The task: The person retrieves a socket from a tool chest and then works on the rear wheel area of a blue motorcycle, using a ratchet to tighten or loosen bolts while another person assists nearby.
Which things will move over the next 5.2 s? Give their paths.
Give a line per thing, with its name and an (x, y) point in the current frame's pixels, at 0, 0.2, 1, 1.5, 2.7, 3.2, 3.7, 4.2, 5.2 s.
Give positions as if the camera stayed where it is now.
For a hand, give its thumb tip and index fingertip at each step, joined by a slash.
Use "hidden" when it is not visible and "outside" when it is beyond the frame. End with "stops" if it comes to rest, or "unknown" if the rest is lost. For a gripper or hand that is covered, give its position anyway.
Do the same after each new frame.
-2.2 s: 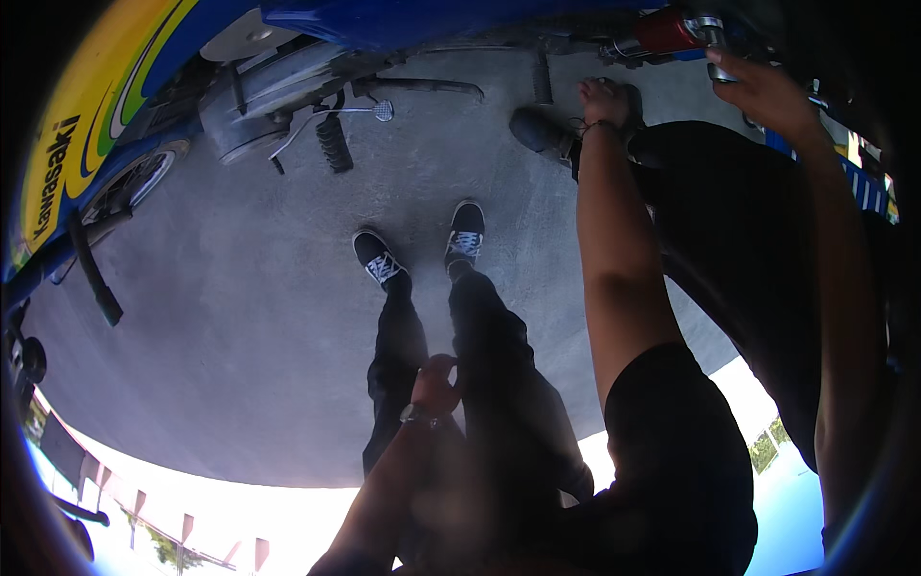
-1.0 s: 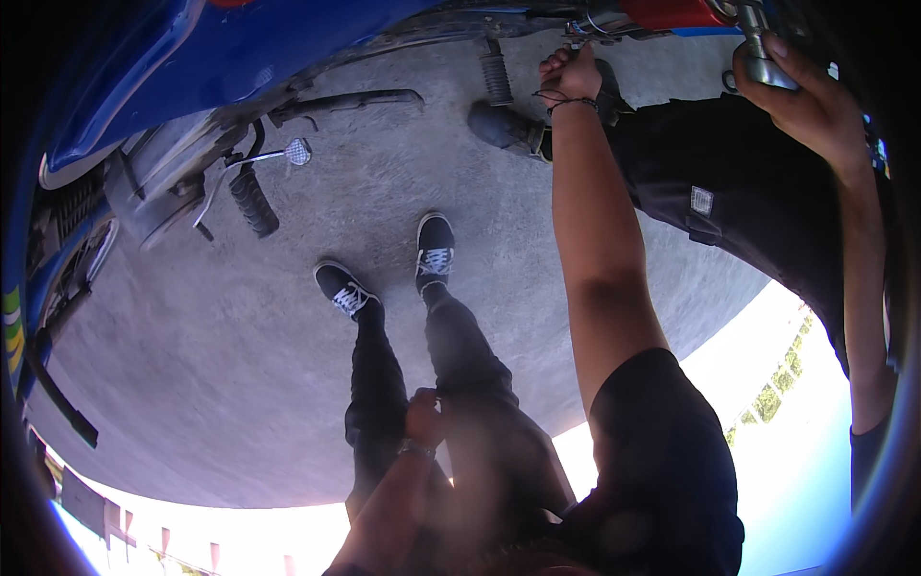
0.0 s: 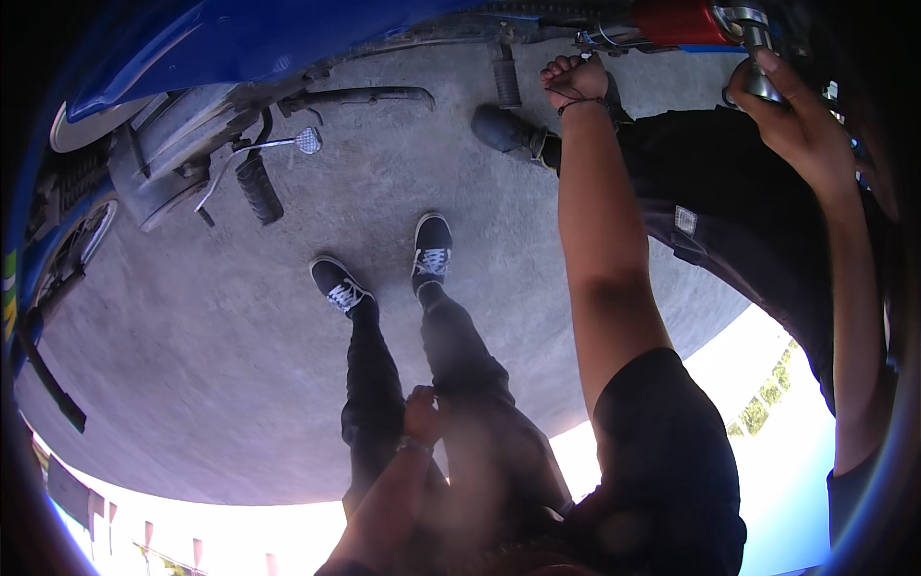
left hand: (441, 395)/(435, 395) (440, 396)/(436, 398) (442, 395)/(437, 396) (444, 398)/(439, 395) (424, 421)/(420, 404) (326, 425)/(324, 418) (281, 438)/(281, 426) (278, 422)/(280, 399) (724, 352)/(719, 338)
right hand: (590, 49)/(566, 53) (604, 54)/(570, 58) (591, 44)/(579, 55) (597, 44)/(580, 54) (469, 355)/(486, 339) (433, 395)/(441, 360) (421, 407)/(439, 386) (547, 413)/(529, 401) (640, 412)/(627, 408)

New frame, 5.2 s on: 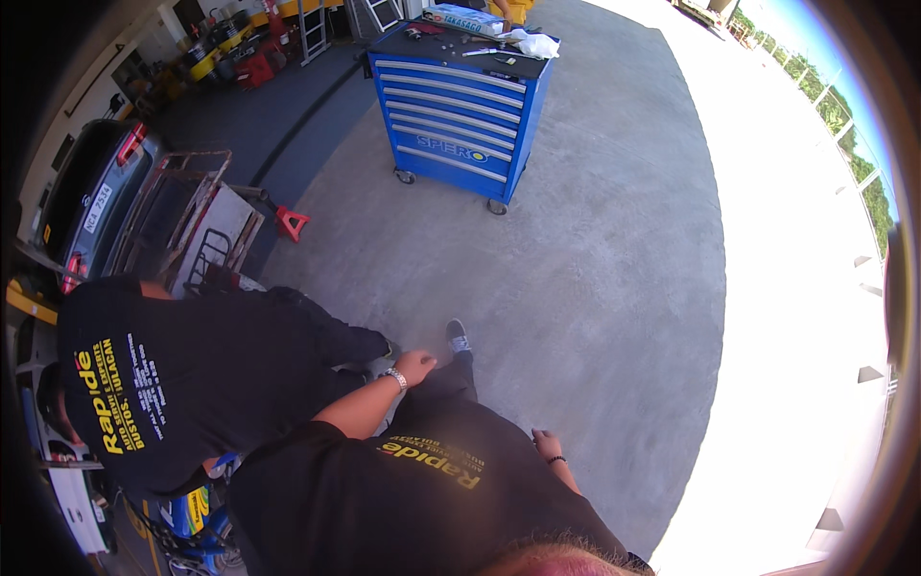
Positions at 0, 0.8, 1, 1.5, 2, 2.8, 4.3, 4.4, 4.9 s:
blue tool chest drawer with silver handle: (449, 72) (449, 72) (461, 69) (454, 98) (458, 113) (433, 106) stops
left hand: (435, 361)/(431, 359) (500, 88)/(497, 98) (491, 83)/(494, 90) (460, 130)/(439, 130) (455, 154)/(427, 157) (467, 148)/(460, 137) (484, 150)/(467, 149) (486, 151)/(471, 149) (448, 142)/(443, 148)
right hand: (533, 431)/(534, 436) (621, 283)/(626, 292) (642, 192)/(648, 196) (526, 78)/(522, 75) (511, 79)/(513, 81) (517, 76)/(519, 79) stops

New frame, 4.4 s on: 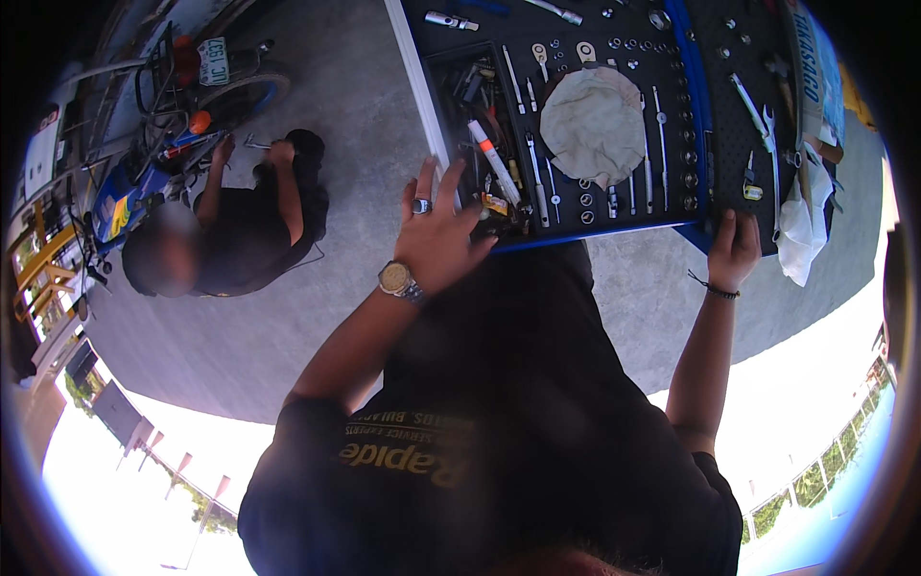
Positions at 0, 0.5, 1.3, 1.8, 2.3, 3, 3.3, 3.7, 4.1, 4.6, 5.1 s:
chrome socket: (796, 159) (796, 159) (796, 159) (796, 159) (796, 159) (796, 159) (790, 160) (681, 95) (331, 239) hidden hidden
large chrome socket: hidden hidden hidden hidden hidden hidden (319, 214) (301, 260) (283, 312) (381, 265) (509, 113)
left hand: (484, 239)/(476, 207) (474, 147)/(468, 139) (483, 173)/(479, 145) (473, 138)/(468, 103) outside (286, 123)/(279, 123) (316, 218)/(313, 208) (337, 230)/(336, 210) (285, 296)/(274, 285) (392, 269)/(354, 238) (519, 137)/(496, 27)
right hand: (731, 210)/(728, 211) (734, 205)/(731, 204) (733, 203)/(732, 209) (723, 208)/(723, 211) (722, 212)/(720, 215) (730, 215)/(751, 212) (780, 164)/(796, 157) (686, 110)/(694, 102) (348, 230)/(343, 220) (396, 237)/(391, 228) (716, 164)/(715, 158)

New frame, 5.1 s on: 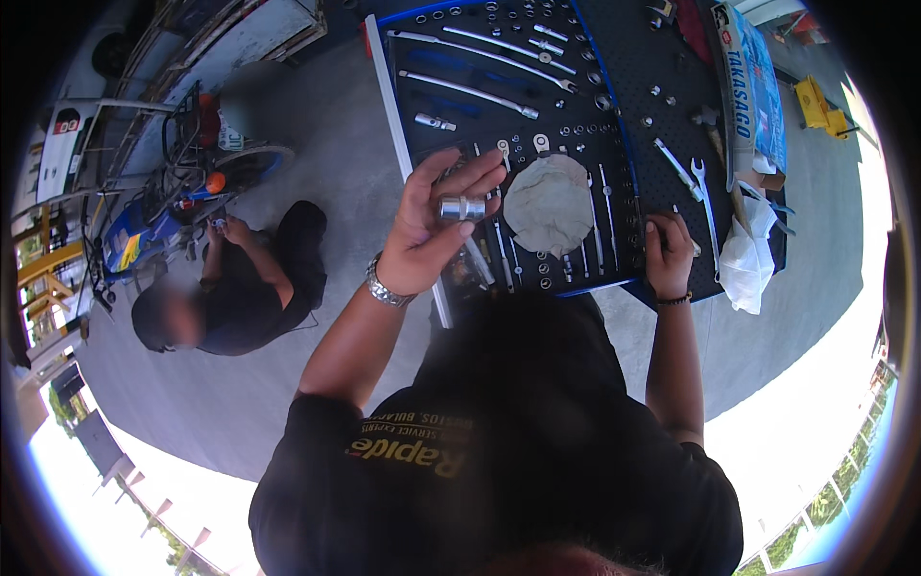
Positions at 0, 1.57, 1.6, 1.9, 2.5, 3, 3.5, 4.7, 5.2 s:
left hand: (471, 224)/(452, 150) (480, 28)/(474, 21) (480, 31)/(474, 21) (448, 91)/(431, 67) (439, 188)/(416, 155) unknown
right hand: (651, 222)/(650, 217) (615, 239)/(622, 230) (614, 240)/(620, 228) (610, 231)/(618, 214) (603, 210)/(607, 202) (601, 193)/(602, 184) (606, 194)/(608, 187) (594, 140)/(589, 145) (564, 143)/(569, 168)

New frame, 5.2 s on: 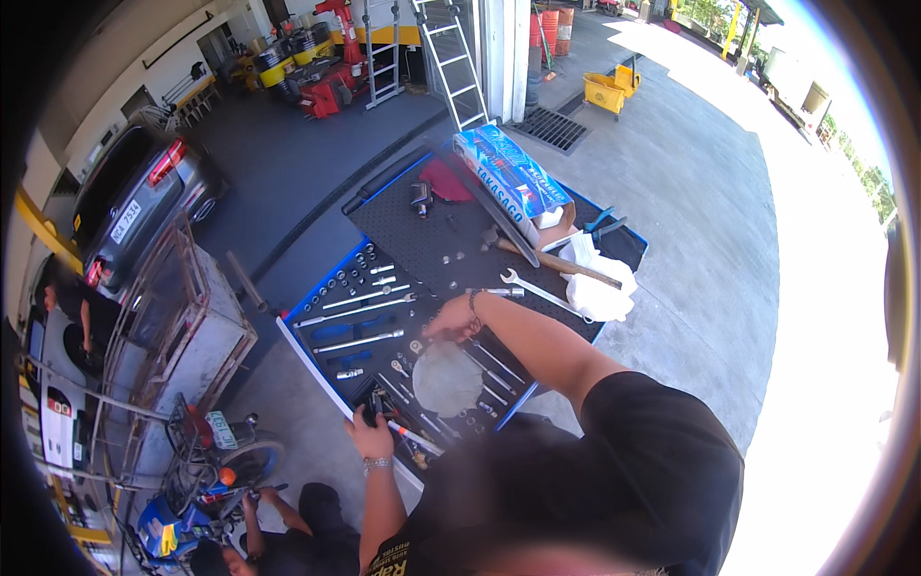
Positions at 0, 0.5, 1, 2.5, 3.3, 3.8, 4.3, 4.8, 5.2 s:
left hand: (378, 416)/(360, 404) (376, 416)/(354, 400) (355, 419)/(333, 418) (346, 426)/(337, 432) (364, 418)/(360, 430) (372, 430)/(372, 440) (375, 432)/(376, 444) (380, 437)/(379, 445) (384, 437)/(375, 445)
right hand: (425, 336)/(444, 347) (431, 351)/(427, 351) (415, 353)/(418, 347) (412, 366)/(412, 373) (434, 368)/(432, 376) (401, 376)/(399, 380) (408, 360)/(405, 369) (413, 372)/(413, 381) (420, 396)/(421, 406)

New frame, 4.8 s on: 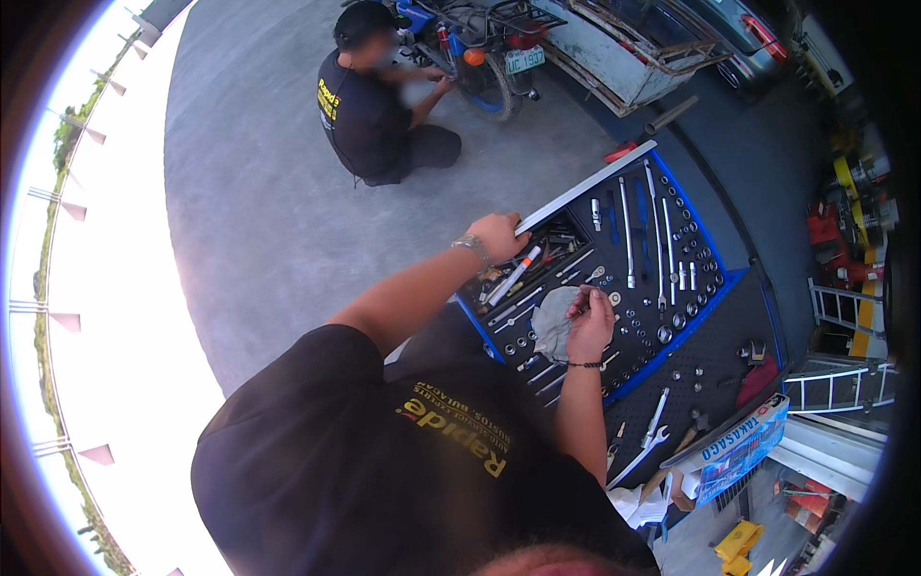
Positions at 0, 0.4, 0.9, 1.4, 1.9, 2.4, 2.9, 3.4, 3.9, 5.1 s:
blue tool chest drawer with silver handle: (593, 285) (593, 285) (593, 285) (593, 285) (593, 285) (594, 285) (589, 278) (571, 252) (626, 235) hidden
left hand: (527, 235)/(514, 230) (525, 239)/(515, 226) (527, 241)/(516, 229) (527, 245)/(517, 234) (525, 249)/(510, 240) (529, 244)/(513, 249) (503, 267)/(510, 274) (460, 321)/(471, 308) (377, 242)/(377, 245) (455, 105)/(445, 114)
right hand: (595, 292)/(584, 289) (568, 295)/(556, 292) (582, 295)/(566, 294) (582, 304)/(567, 297) (553, 308)/(535, 292) (559, 299)/(524, 271) (496, 264)/(472, 240) (467, 225)/(451, 207) (491, 197)/(475, 189) (590, 90)/(588, 95)

